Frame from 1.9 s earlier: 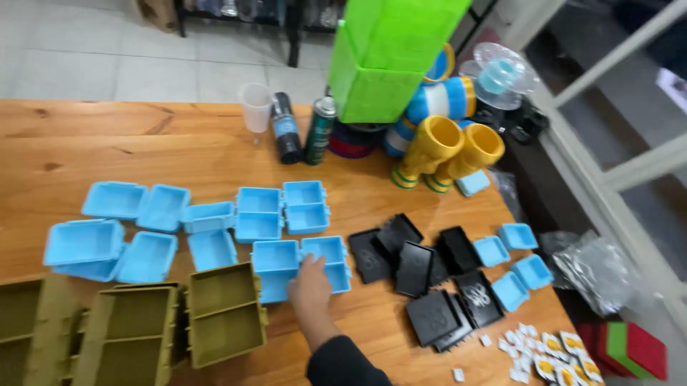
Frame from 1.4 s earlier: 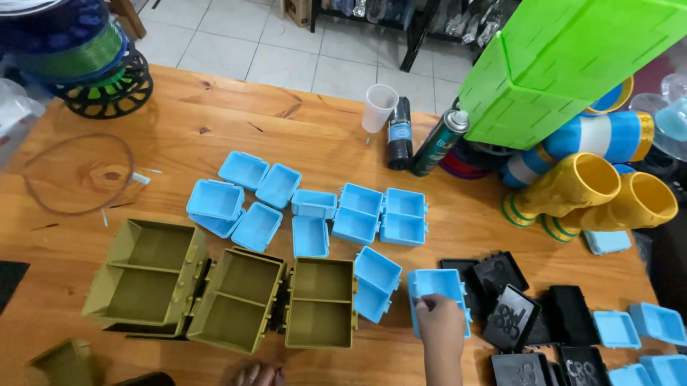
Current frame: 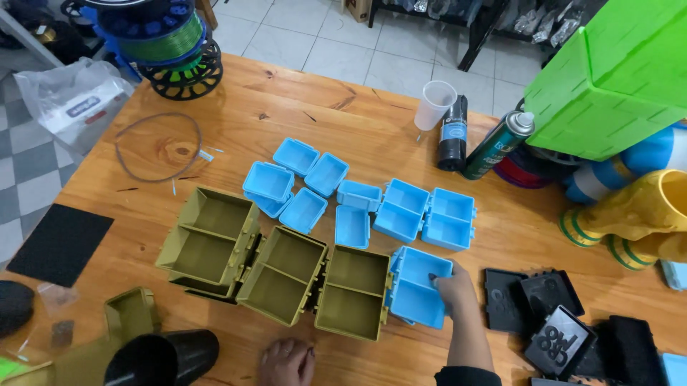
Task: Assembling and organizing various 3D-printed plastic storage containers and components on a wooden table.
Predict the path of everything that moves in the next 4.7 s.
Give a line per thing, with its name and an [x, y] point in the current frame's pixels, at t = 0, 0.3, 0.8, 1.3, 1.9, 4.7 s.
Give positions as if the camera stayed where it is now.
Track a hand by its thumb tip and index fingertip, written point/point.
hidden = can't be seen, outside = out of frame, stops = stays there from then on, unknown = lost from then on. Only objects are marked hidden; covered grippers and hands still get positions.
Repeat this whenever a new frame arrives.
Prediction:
blue two-compartment bin: [420, 286] [430, 305] [408, 300] [415, 305] hidden hidden
blue two-compartment bin: [450, 219] [450, 219] [450, 219] [455, 219] [432, 301] hidden
blue hinged box: [355, 211] [355, 211] [355, 211] [355, 211] [355, 211] [381, 208]
small blue tray: [326, 174] [326, 174] [326, 174] [326, 174] [326, 174] [376, 162]
left hand: [310, 353]/[307, 343] [310, 352]/[306, 343] [311, 350]/[307, 343] [314, 352]/[310, 341] [318, 351]/[314, 344] [324, 338]/[318, 336]
right hand: [435, 281]/[436, 265] [443, 294]/[439, 276] [417, 284]/[427, 271] [452, 251]/[452, 241] [416, 342]/[417, 335] [386, 199]/[382, 177]

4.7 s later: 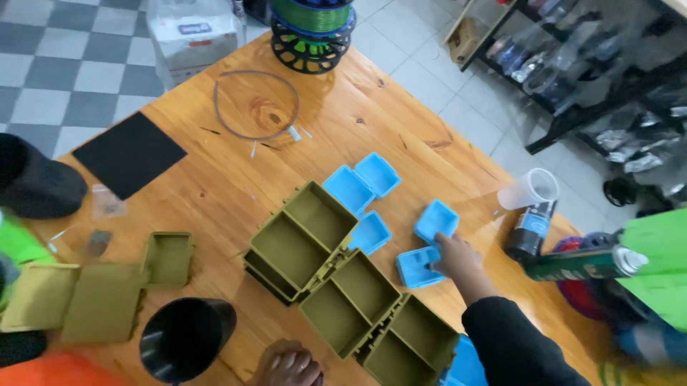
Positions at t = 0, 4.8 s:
blue hinged box: [362, 182] [318, 193]
blue hinged box: [366, 234] [351, 229]
left hand: [315, 370]/[309, 364] [319, 200]/[342, 229]

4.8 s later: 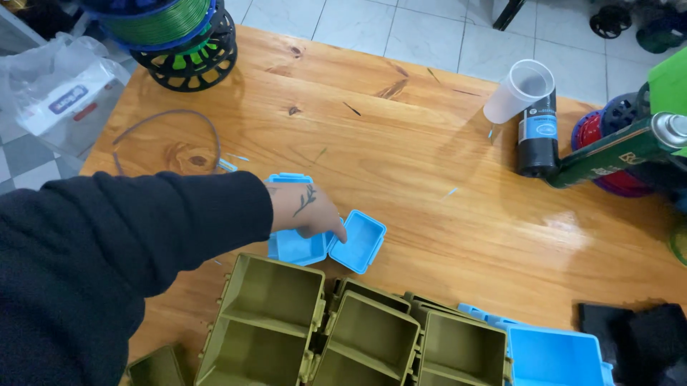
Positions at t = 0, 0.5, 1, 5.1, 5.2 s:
blue hinged box: [294, 220] [317, 222] outside outside outside
blue hinged box: [349, 241] [363, 203] [486, 197] outside outside
small olive box base: [159, 369] [159, 369] [159, 369] [151, 345] [94, 378]
left hand: [301, 224]/[342, 238] [320, 200]/[350, 204] [362, 318]/[467, 274] [134, 367]/[137, 353] outside

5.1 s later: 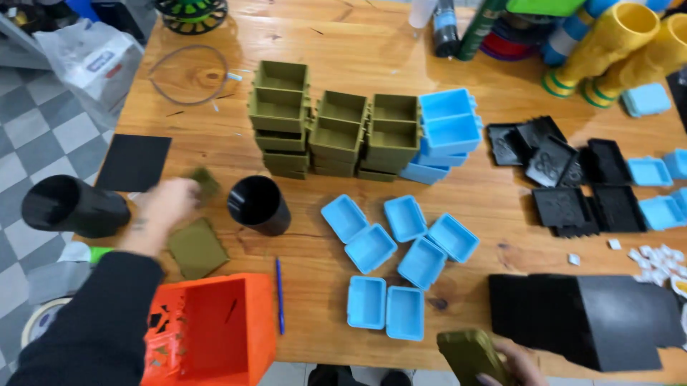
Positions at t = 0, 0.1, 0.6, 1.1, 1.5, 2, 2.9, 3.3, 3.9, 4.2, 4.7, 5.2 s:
small olive box base: [203, 184] [183, 154] [474, 336] [447, 318] [430, 310] [430, 320] [426, 311] [425, 316] [461, 323] outside outside outside
olive box lid: [472, 357] [484, 362] outside [496, 382] [451, 330] [435, 316] [428, 308] [427, 312] [466, 324] outside outside outside
left hand: [194, 199]/[194, 193] [192, 186]/[189, 177] [453, 361]/[459, 352] [450, 356]/[446, 346] [433, 344]/[436, 346] [422, 343]/[404, 314] [422, 318]/[413, 305] [415, 318]/[405, 308] [425, 322]/[425, 314] [458, 340]/[469, 335] [513, 372]/[522, 353] unknown
right hand: [484, 373]/[492, 346] [488, 373]/[500, 348] outside/[523, 380] [495, 367]/[483, 354] [438, 360]/[458, 298] [425, 345]/[435, 286] [424, 337]/[433, 279] [418, 277]/[430, 247] [458, 327]/[478, 298] outside outside outside

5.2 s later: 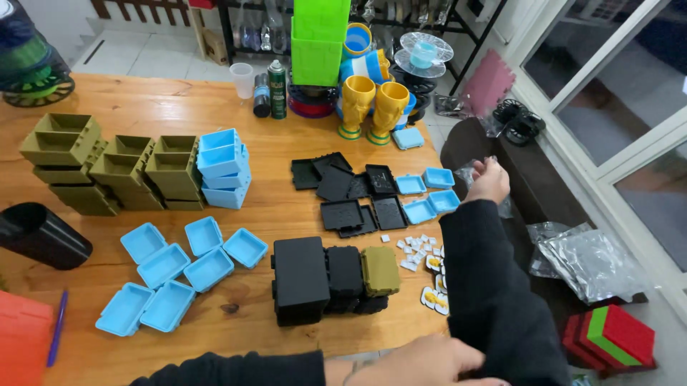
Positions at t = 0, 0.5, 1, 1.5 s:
right hand: [492, 162]/[485, 162] [465, 179]/[453, 180] outside [267, 358]/[254, 348]

